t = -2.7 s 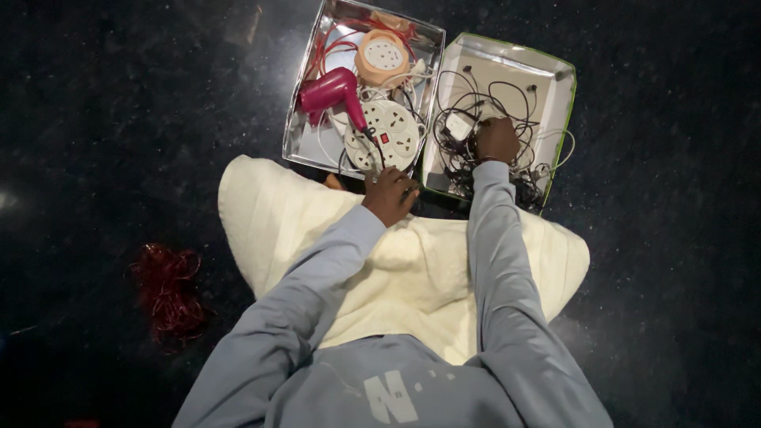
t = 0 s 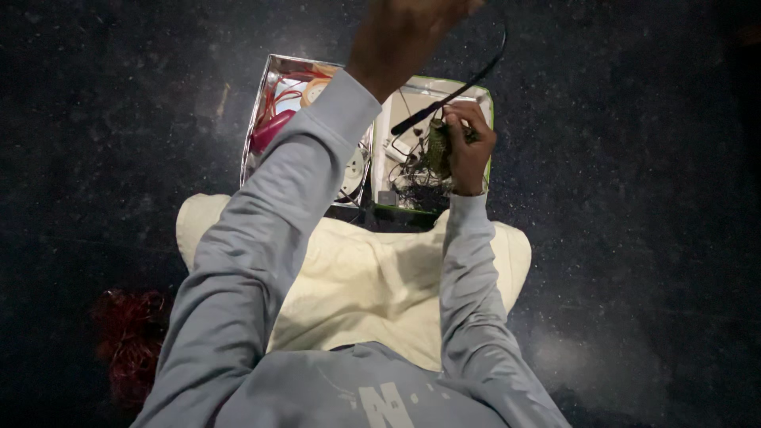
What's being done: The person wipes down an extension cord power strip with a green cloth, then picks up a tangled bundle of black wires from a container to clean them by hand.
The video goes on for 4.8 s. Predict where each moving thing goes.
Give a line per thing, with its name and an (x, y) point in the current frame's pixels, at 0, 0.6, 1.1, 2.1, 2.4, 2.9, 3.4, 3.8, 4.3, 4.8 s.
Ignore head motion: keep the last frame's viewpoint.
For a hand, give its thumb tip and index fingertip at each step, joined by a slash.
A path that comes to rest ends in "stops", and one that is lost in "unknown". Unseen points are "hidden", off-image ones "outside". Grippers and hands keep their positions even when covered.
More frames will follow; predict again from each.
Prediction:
green cloth: (440, 147) (440, 144) (422, 156) (411, 159) (395, 165) (367, 174) stops
black neckband earphones with wires: (485, 69) (467, 73) (408, 95) (364, 147) (362, 145) (345, 138) (357, 139) (356, 141) (359, 140) (363, 147)
left hand: (467, 11)/(461, 0) (442, 37)/(445, 17) (394, 109)/(395, 113) (348, 159)/(359, 154) (359, 162)/(363, 153) (347, 160)/(349, 147) (349, 161)/(360, 149) (348, 161)/(361, 150) (353, 160)/(360, 149) (378, 178)/(361, 157)
right hand: (448, 114)/(444, 109) (451, 111)/(450, 102) (433, 123)/(427, 124) (408, 164)/(425, 151) (402, 172)/(394, 152) (379, 199)/(351, 180) (376, 197)/(355, 174) (380, 200)/(357, 175) (380, 201)/(358, 177) (371, 189)/(372, 169)

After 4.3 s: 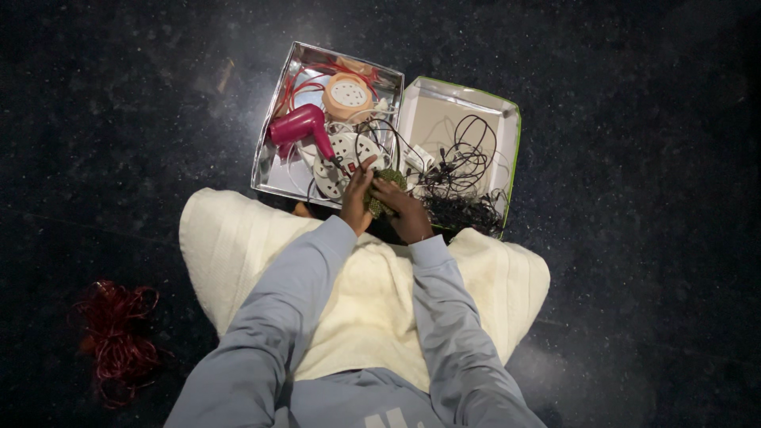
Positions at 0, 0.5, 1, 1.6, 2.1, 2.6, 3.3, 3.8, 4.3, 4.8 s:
black neckband earphones with wires: (376, 147) (380, 156) (384, 158) (385, 159) (399, 145) (370, 155) (382, 158) (384, 146) (369, 148) (383, 154)
left hand: (368, 170)/(375, 157) (393, 193)/(375, 166) (523, 297)/(544, 250) (524, 283)/(528, 246) (402, 176)/(375, 153) (360, 175)/(376, 166) (375, 188)/(374, 171) (367, 174)/(364, 151) (362, 174)/(369, 159) (377, 184)/(384, 168)
right hand: (392, 216)/(372, 190) (384, 203)/(388, 182) (393, 207)/(388, 184) (398, 209)/(388, 186) (397, 196)/(399, 182) (401, 198)/(397, 182) (383, 213)/(375, 188) (391, 210)/(375, 191) (392, 215)/(374, 190) (399, 212)/(381, 188)

